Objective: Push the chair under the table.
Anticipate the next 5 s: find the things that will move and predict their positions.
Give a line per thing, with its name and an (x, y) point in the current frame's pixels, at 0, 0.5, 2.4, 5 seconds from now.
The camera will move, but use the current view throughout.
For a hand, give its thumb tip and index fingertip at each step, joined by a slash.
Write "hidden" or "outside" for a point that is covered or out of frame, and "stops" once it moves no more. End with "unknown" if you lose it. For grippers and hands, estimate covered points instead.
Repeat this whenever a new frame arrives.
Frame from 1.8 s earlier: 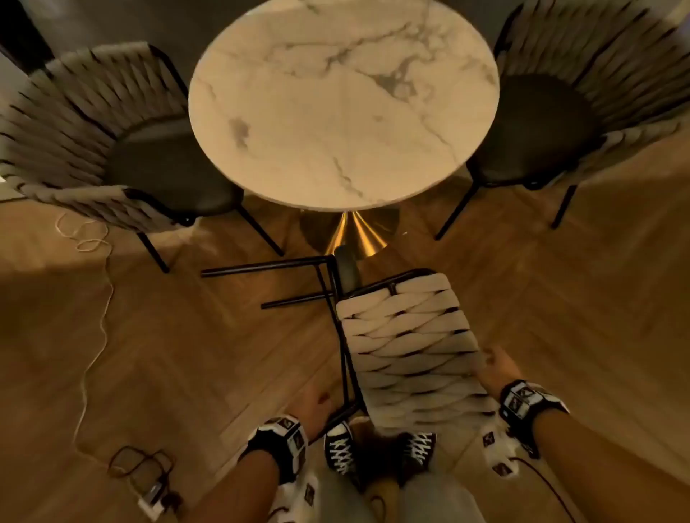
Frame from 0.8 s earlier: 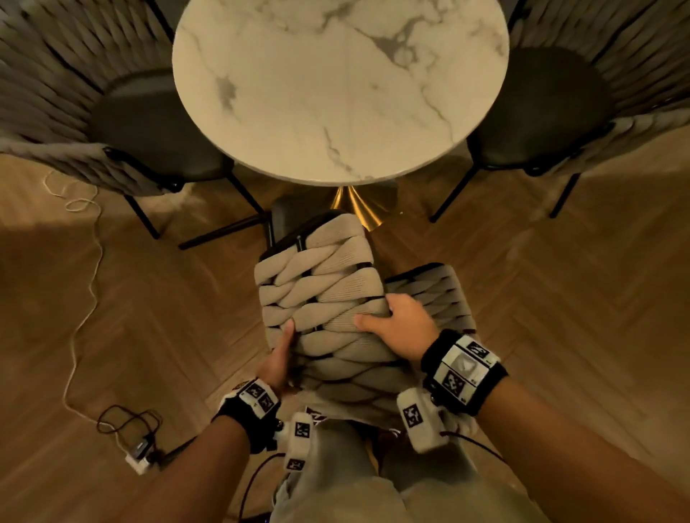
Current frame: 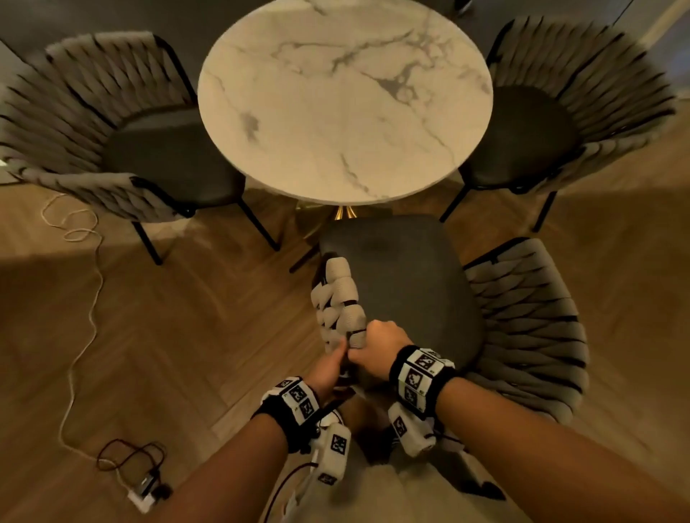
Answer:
grey woven armchair: (404, 313) (373, 327) (369, 304) (360, 292)
left hand: (348, 335)/(366, 356) (286, 358)/(298, 364) (281, 346)/(277, 354) (299, 341)/(304, 347)
right hand: (349, 352)/(362, 354) (294, 374)/(300, 361) (465, 329)/(473, 332) (451, 325)/(451, 332)

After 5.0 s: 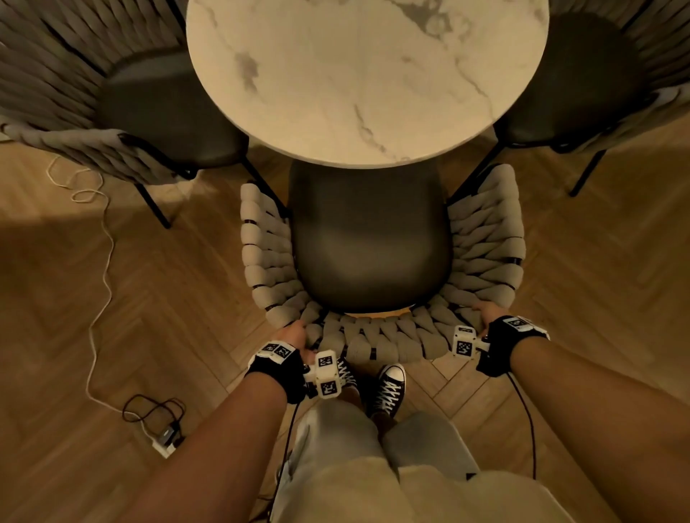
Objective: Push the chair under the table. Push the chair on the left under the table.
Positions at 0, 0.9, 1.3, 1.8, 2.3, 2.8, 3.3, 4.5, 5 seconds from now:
grey woven armchair: (373, 264) (374, 264) (373, 265) (171, 101) stops
grey woven armchair: (124, 97) (124, 97) (124, 97) (124, 97) (124, 97) (110, 89) (114, 96) (130, 82) (131, 82)
left hand: (306, 320)/(311, 325) (307, 319)/(307, 325) (306, 321)/(310, 326) (226, 272)/(232, 276) (115, 177)/(112, 182) (60, 150)/(57, 133) (70, 169)/(77, 159) (68, 140)/(77, 135) (70, 139)/(80, 134)
right hand: (473, 304)/(471, 311) (468, 300)/(470, 309) (472, 306)/(472, 313) (395, 220)/(390, 219) (196, 149)/(192, 147) (97, 141)/(108, 122) (118, 159)/(124, 150) (135, 144)/(140, 144) (131, 140)/(136, 142)

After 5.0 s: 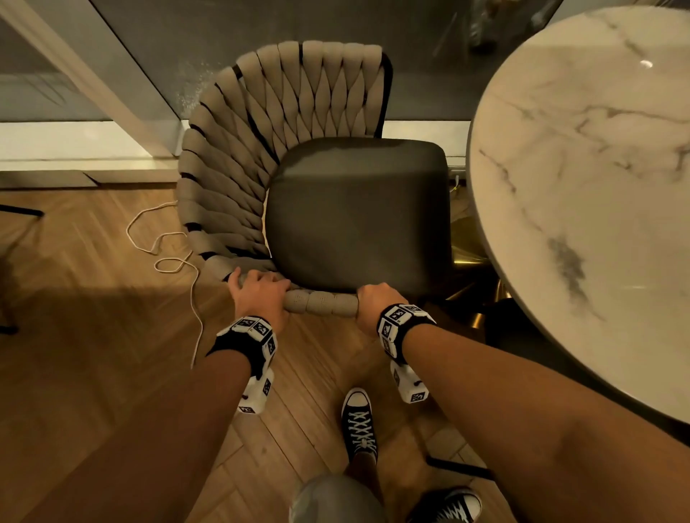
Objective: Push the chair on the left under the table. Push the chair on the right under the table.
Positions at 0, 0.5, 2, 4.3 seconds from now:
grey woven armchair: (318, 199) (321, 204) (333, 196) (535, 314)
left hand: (283, 305)/(289, 293) (287, 312)/(294, 298) (288, 292)/(289, 278) unknown
right hand: (361, 312)/(360, 308) (367, 315)/(370, 318) (364, 300)/(362, 294) unknown

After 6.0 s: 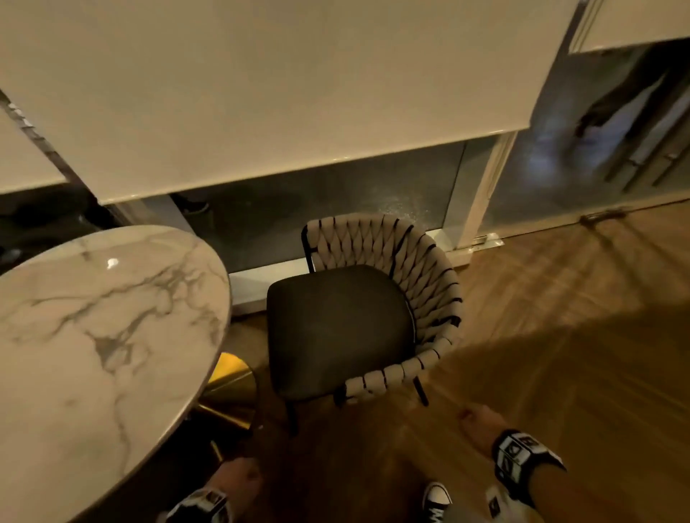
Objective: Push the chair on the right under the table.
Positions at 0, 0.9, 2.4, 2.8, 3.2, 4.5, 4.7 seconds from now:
grey woven armchair: (367, 318) (362, 299) (357, 292) (357, 296) (356, 303) stops

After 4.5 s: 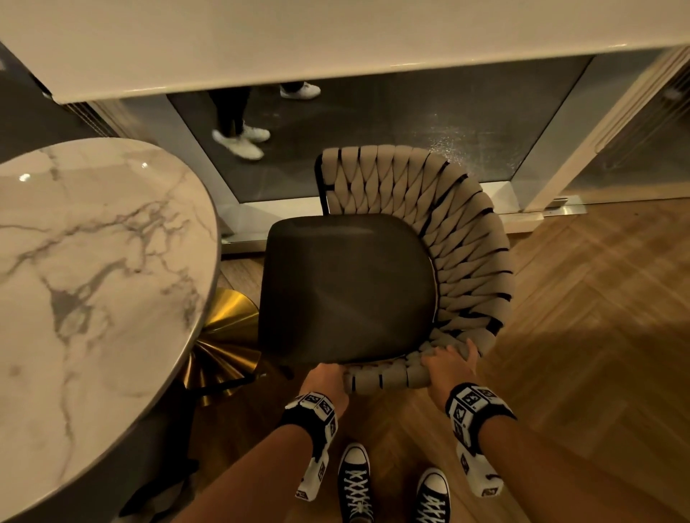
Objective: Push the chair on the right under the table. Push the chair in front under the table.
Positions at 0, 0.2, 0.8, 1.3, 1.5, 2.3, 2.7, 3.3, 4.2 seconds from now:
grey woven armchair: (129, 469) (129, 469) (129, 469) (129, 469) (129, 469) (129, 469) (129, 469) outside outside
left hand: (335, 389)/(346, 384) (337, 388)/(348, 383) (346, 374)/(356, 372) (343, 379)/(351, 375) (347, 382)/(348, 376) outside outside outside outside
right hand: (430, 379)/(418, 367) (430, 374)/(418, 366) (437, 362)/(423, 354) (435, 367)/(421, 357) (435, 371)/(425, 356) outside outside outside outside

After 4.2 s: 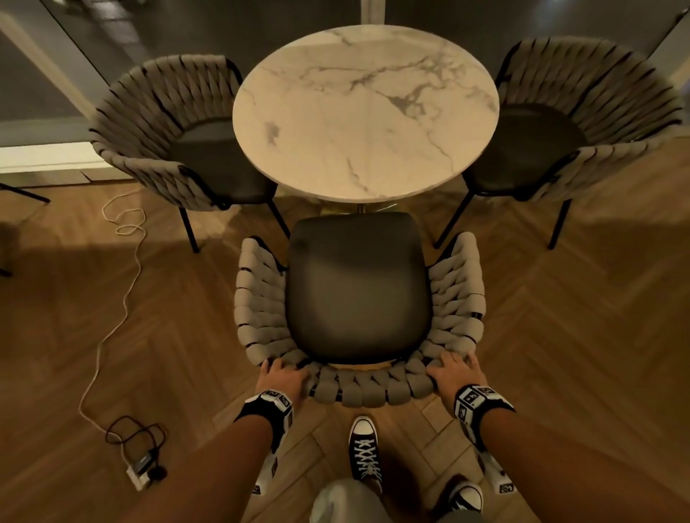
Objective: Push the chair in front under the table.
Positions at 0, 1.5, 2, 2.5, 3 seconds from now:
grey woven armchair: (359, 318) (362, 308) (362, 304) (361, 314) (361, 318)
left hand: (305, 389)/(310, 371) (294, 371)/(303, 357) (292, 366)/(305, 351) (293, 377)/(303, 361) (289, 384)/(301, 365)
right hand: (436, 380)/(425, 366) (445, 384)/(428, 357) (442, 376)/(429, 359) (439, 386)/(428, 368) (440, 394)/(429, 378)

